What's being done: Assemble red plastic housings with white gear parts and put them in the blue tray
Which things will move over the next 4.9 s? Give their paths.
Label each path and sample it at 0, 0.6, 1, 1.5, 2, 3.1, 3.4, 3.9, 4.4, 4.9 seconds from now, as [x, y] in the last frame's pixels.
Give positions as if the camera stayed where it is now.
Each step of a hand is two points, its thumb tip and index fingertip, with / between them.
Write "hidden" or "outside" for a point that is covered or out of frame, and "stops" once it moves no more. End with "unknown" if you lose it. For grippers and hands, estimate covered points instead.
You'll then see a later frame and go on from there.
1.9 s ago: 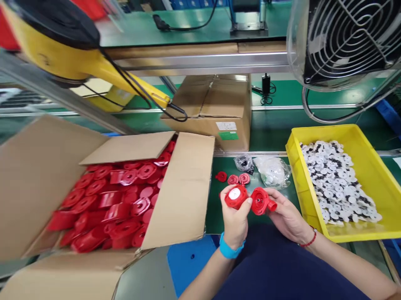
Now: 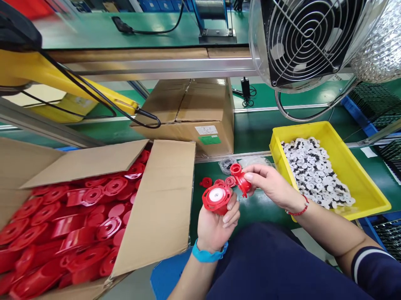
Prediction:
red housing with white gear: [217, 198] [226, 197] [227, 201] [227, 202] [225, 203] [223, 203] [221, 202] [221, 202] [221, 204] [219, 204]
red cover with spout: [242, 179] [234, 182] [228, 189] [228, 192] [228, 193] [229, 192] [232, 191] [233, 188] [231, 194] [229, 195]
left hand: [223, 192]/[226, 201] [209, 194]/[228, 194] [212, 196]/[227, 189] [212, 201]/[223, 194] [212, 202]/[221, 194] [215, 199]/[221, 193] [214, 201]/[221, 193] [208, 205]/[220, 195] [214, 204]/[219, 194] [213, 203]/[219, 193]
right hand: [243, 176]/[239, 179] [235, 179]/[237, 181] [230, 186]/[233, 185] [230, 191]/[232, 188] [230, 194]/[232, 189] [232, 193]/[230, 187] [233, 190]/[230, 184] [233, 187]/[230, 183] [231, 196]/[228, 186] [230, 199]/[227, 186]

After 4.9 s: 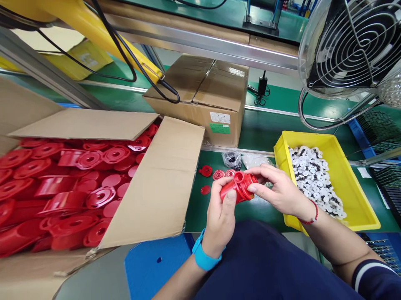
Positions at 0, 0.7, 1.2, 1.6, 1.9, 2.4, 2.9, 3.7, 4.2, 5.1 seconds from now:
red housing with white gear: [232, 192] [240, 199] [252, 223] [253, 216] [244, 202] [238, 189] [251, 191] [246, 208] [254, 217] [247, 201]
red cover with spout: [246, 184] [253, 190] [258, 216] [255, 206] [246, 196] [244, 188] [271, 191] [257, 211] [261, 221] [264, 205]
left hand: [230, 189]/[232, 181] [254, 202]/[244, 190] [267, 238]/[263, 222] [263, 214]/[253, 207] [251, 203]/[248, 195] [245, 198]/[235, 172] [249, 204]/[244, 177] [247, 215]/[247, 204] [260, 222]/[254, 220] [244, 206]/[254, 184]
right hand: [248, 188]/[243, 175] [254, 192]/[251, 184] [253, 220]/[250, 214] [251, 212]/[249, 206] [241, 201]/[246, 197] [245, 206]/[242, 174] [268, 218]/[266, 169] [257, 232]/[253, 195] [254, 259]/[257, 209] [259, 242]/[265, 191]

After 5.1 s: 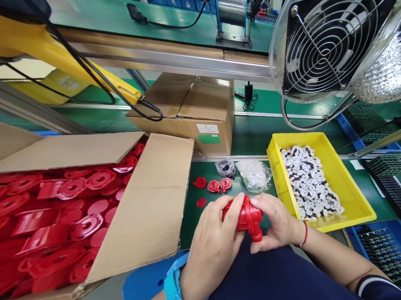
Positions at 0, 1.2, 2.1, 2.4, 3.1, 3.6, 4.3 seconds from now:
red housing with white gear: [234, 214] [247, 224] [247, 231] [242, 211] [242, 221] stops
red cover with spout: [252, 217] [255, 225] [253, 234] [252, 209] [254, 226] [254, 224] [249, 219]
left hand: [233, 219]/[240, 196] [267, 239]/[260, 226] [252, 231]/[249, 230] [241, 217]/[242, 194] [251, 218]/[247, 203] [250, 221]/[246, 204] [246, 221]/[246, 214]
right hand: [250, 255]/[250, 202] [249, 254]/[253, 219] [248, 269]/[246, 224] [250, 226]/[247, 197] [254, 251]/[254, 213] [253, 248]/[252, 211] [239, 237]/[249, 211]

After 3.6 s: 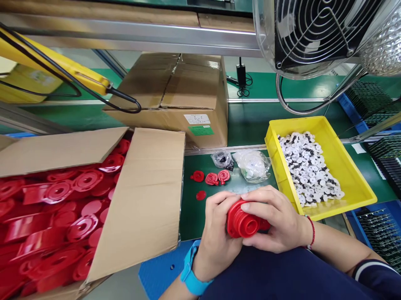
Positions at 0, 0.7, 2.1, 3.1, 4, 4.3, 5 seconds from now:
red housing with white gear: [234, 219] [235, 217] [235, 195] [239, 183] [259, 188] [261, 191] [258, 192]
red cover with spout: hidden hidden [225, 196] [228, 186] hidden hidden hidden
left hand: [244, 217]/[239, 200] [241, 216]/[240, 209] [239, 195]/[235, 190] [243, 190]/[235, 173] [262, 197]/[253, 177] [264, 198]/[259, 183] [264, 202]/[252, 187]
right hand: [246, 248]/[244, 209] [232, 236]/[244, 205] [233, 197]/[241, 188] [244, 190]/[245, 173] [281, 184]/[270, 167] [278, 182]/[268, 169] [270, 190]/[265, 171]

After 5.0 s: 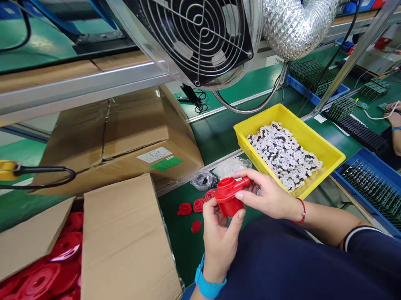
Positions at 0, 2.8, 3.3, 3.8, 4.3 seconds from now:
red housing with white gear: [229, 203] [227, 200] [217, 212] stops
red cover with spout: [229, 187] [227, 190] [218, 205] stops
small flat red disc: [195, 226] [195, 226] [195, 226] [198, 229] [201, 233]
left hand: [239, 210]/[225, 200] [227, 242]/[229, 239] [202, 289]/[208, 278] outside outside
right hand: [237, 197]/[230, 180] [225, 199]/[226, 188] [215, 212]/[219, 201] [193, 238]/[186, 236] [196, 244]/[194, 239]

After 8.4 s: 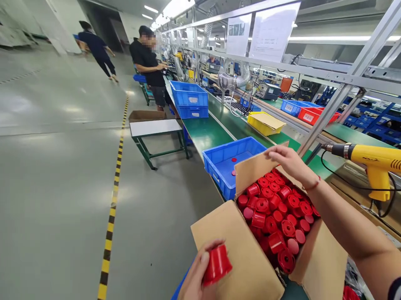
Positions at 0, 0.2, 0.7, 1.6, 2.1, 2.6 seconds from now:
red cylindrical housing: [216, 263] [250, 228] [365, 278] outside outside outside
left hand: [206, 246]/[217, 240] [242, 225]/[242, 216] [366, 287]/[346, 247] outside outside outside
right hand: [270, 153]/[265, 155] [280, 238]/[266, 211] outside/[372, 267] outside outside outside

